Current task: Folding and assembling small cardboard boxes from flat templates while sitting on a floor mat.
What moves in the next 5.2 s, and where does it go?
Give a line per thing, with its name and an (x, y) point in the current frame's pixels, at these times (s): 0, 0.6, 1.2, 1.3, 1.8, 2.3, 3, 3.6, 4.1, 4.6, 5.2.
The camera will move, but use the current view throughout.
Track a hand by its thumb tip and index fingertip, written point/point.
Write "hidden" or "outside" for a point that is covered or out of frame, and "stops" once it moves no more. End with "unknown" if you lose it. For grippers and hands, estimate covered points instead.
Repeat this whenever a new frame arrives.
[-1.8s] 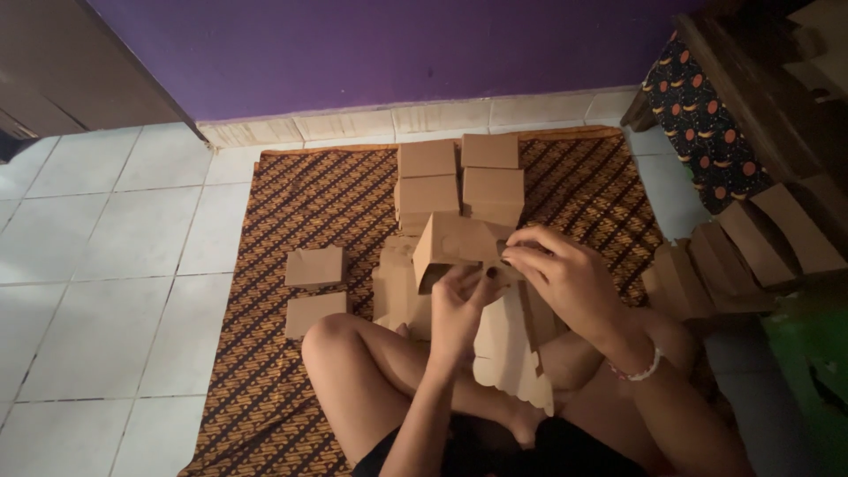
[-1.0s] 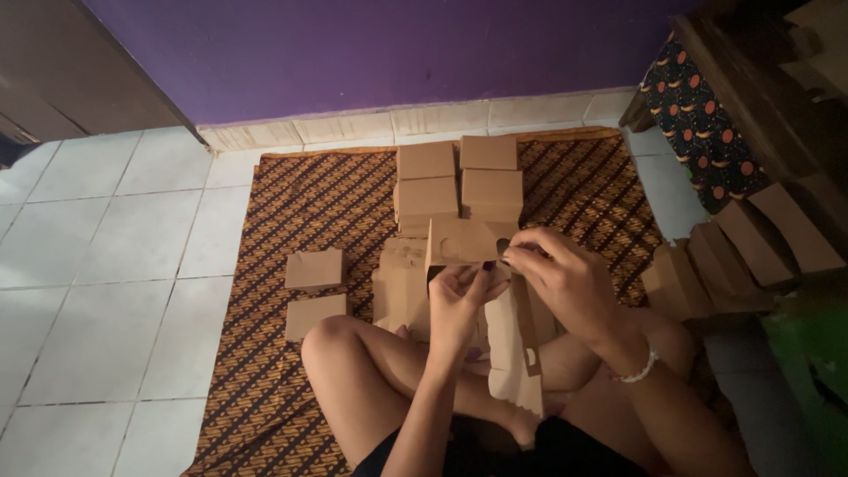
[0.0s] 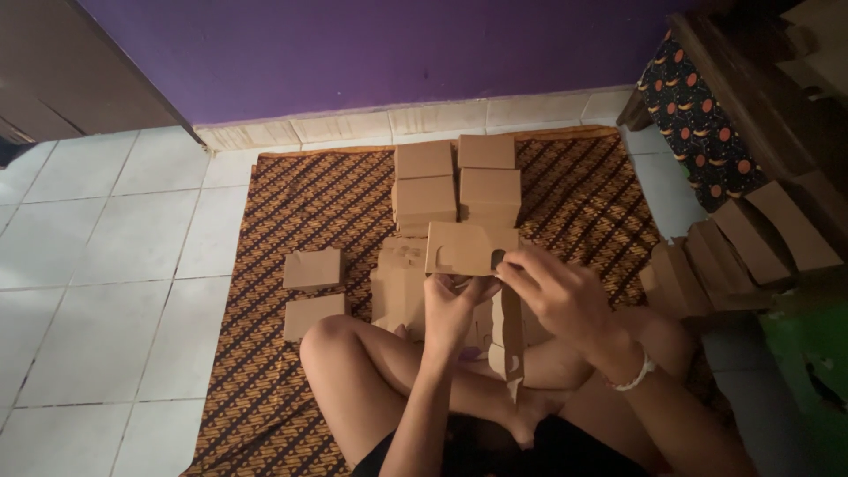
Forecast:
brown cardboard box with lid: (473, 253) (474, 254) (479, 259) (479, 259) (465, 256) (445, 253) (457, 261) (491, 277) (467, 282) (469, 266) (443, 293)
left hand: (490, 271)/(479, 258) (494, 279)/(481, 261) (463, 265)/(467, 279) (457, 259)/(466, 278) (441, 259)/(459, 268) (430, 260)/(449, 263) (421, 263)/(435, 269) (506, 299)/(494, 324) (509, 306)/(509, 320) (514, 292)/(522, 301) (504, 276)/(505, 272)
right hand: (513, 268)/(504, 266) (513, 266)/(506, 263) (511, 264)/(521, 272) (512, 265)/(522, 273) (508, 286)/(506, 268) (512, 318)/(527, 299) (521, 299)/(541, 301) (508, 281)/(522, 285) (506, 266)/(523, 266) (513, 257)/(536, 264) (507, 260)/(521, 267)

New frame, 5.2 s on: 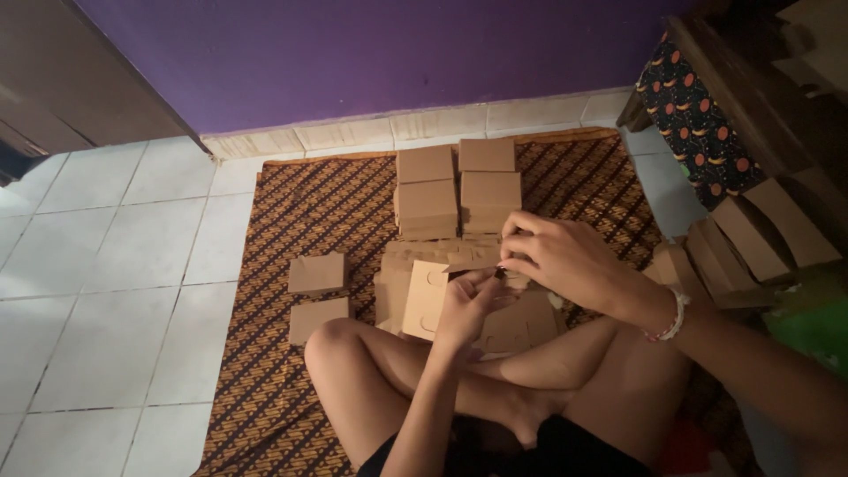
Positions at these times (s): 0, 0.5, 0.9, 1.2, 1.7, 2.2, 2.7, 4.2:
brown cardboard box with lid: (444, 291) (437, 294) (442, 291) (443, 292) (442, 289) (456, 278) (451, 276) (481, 277)
left hand: (504, 274)/(506, 271) (502, 275)/(504, 272) (505, 279)/(509, 272) (496, 281)/(501, 272) (490, 277)/(497, 276) (493, 269)/(498, 278) (486, 267)/(484, 291) (396, 268)/(398, 262)
right hand: (507, 257)/(520, 264) (505, 261)/(522, 263) (508, 262)/(523, 263) (510, 256)/(518, 266) (519, 240)/(528, 267) (523, 279)/(520, 280) (525, 285)/(506, 282) (563, 236)/(561, 235)

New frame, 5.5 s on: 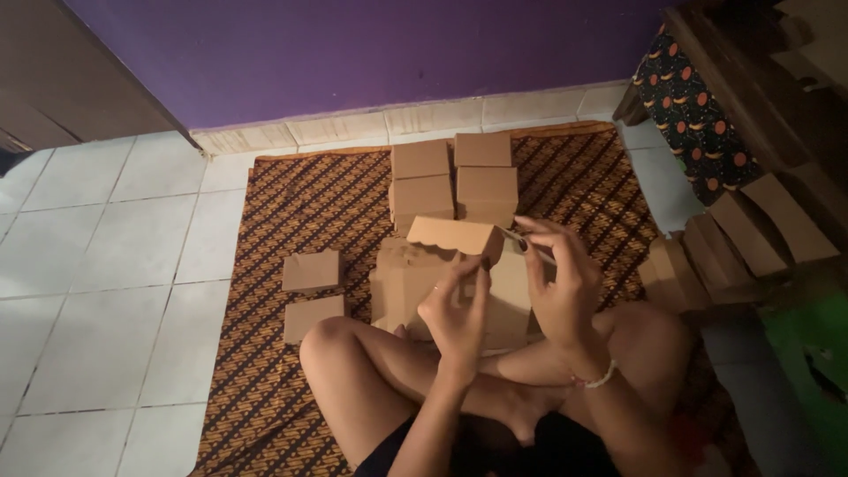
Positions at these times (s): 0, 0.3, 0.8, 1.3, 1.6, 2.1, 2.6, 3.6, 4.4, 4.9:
brown cardboard box with lid: (488, 262) (477, 255) (467, 255) (458, 255) (451, 258) (448, 261) (446, 273) (520, 264) (485, 272) (492, 272)
left hand: (484, 267)/(482, 259) (484, 266)/(482, 257) (483, 274)/(479, 256) (485, 273)/(475, 252) (484, 272)/(473, 249) (489, 272)/(476, 245) (509, 281)/(506, 253) (424, 306)/(426, 293) (462, 324)/(465, 313) (452, 308)/(452, 300)
right hand: (527, 233)/(528, 239) (516, 243)/(521, 247) (507, 251)/(510, 250) (500, 255)/(502, 257) (503, 254)/(503, 254) (503, 257)/(499, 258) (502, 269)/(509, 255) (600, 210)/(595, 175) (552, 236)/(545, 192) (562, 242)/(561, 195)

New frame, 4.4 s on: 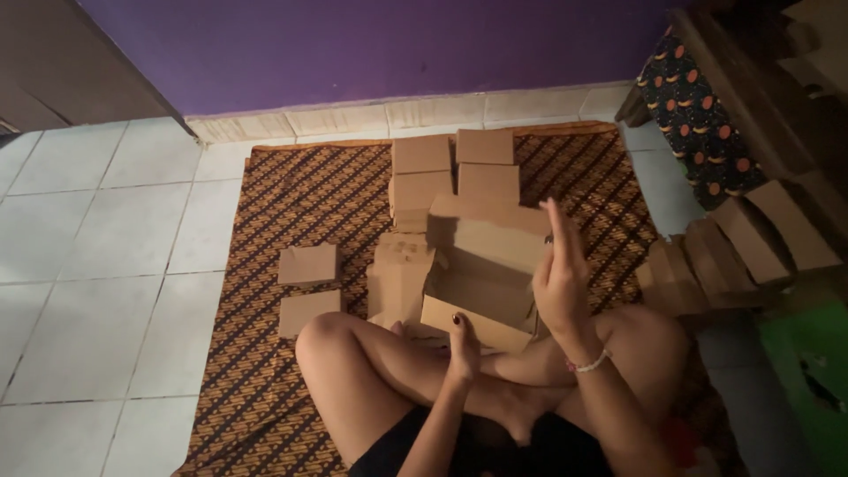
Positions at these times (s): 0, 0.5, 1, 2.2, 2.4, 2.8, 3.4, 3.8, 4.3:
brown cardboard box with lid: (485, 272) (483, 271) (486, 273) (469, 287) (471, 285) (467, 275) (474, 281) (467, 291) (473, 280)
left hand: (459, 323)/(462, 311) (450, 306)/(450, 298) (465, 313)/(449, 300) (449, 273)/(433, 276) (447, 277)/(442, 273) (400, 284)/(429, 268) (376, 280)/(395, 250) (434, 292)/(415, 246) (428, 293)/(417, 245)
right hand: (556, 238)/(551, 194) (566, 244)/(567, 197) (577, 254)/(578, 205) (532, 304)/(514, 284) (524, 294)/(505, 283) (508, 308)/(489, 292) (504, 326)/(495, 325) (494, 352)/(524, 287) (518, 311)/(518, 265)

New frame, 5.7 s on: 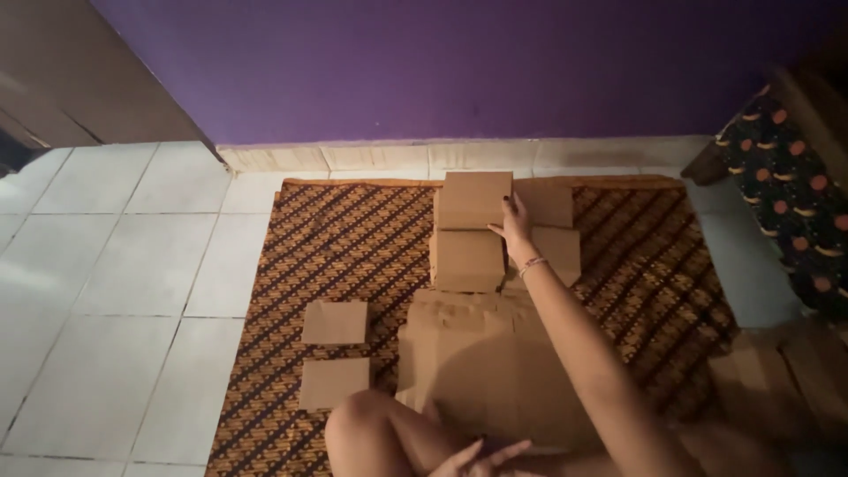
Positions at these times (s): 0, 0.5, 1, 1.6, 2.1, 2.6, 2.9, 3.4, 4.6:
brown cardboard box with lid: (476, 199) (466, 189) (415, 227) stops
flat cardboard box template: (488, 368) (488, 368) (488, 368) (488, 368) (488, 368) (456, 385) (457, 400) (456, 406) (462, 427)
right hand: (503, 199)/(507, 187) (496, 191)/(506, 187) (491, 244)/(497, 223) (522, 348)/(543, 355) (523, 361)/(546, 344) (535, 349)/(542, 336) (536, 341)/(544, 338) (536, 339)/(544, 343) (527, 330)/(518, 321)

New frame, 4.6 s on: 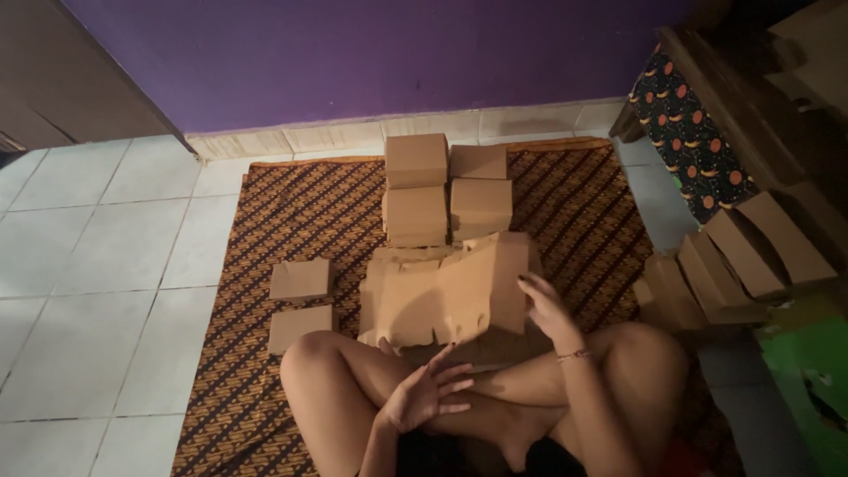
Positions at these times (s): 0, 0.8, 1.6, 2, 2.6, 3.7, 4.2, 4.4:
flat cardboard box template: (457, 291) (504, 279) (457, 274) (455, 304) (487, 271) (459, 223) stops
left hand: (427, 363)/(453, 347) (440, 364)/(444, 353) (445, 254)/(443, 217) (435, 255)/(457, 222) (457, 222)/(440, 199) (499, 240)/(489, 215) stops
right hand: (524, 281)/(517, 274) (550, 272)/(534, 259) (441, 327)/(436, 294) (536, 221)/(537, 187) (558, 207)/(549, 202) (542, 213)/(540, 210) (536, 219)/(530, 213) (530, 218)/(526, 215)

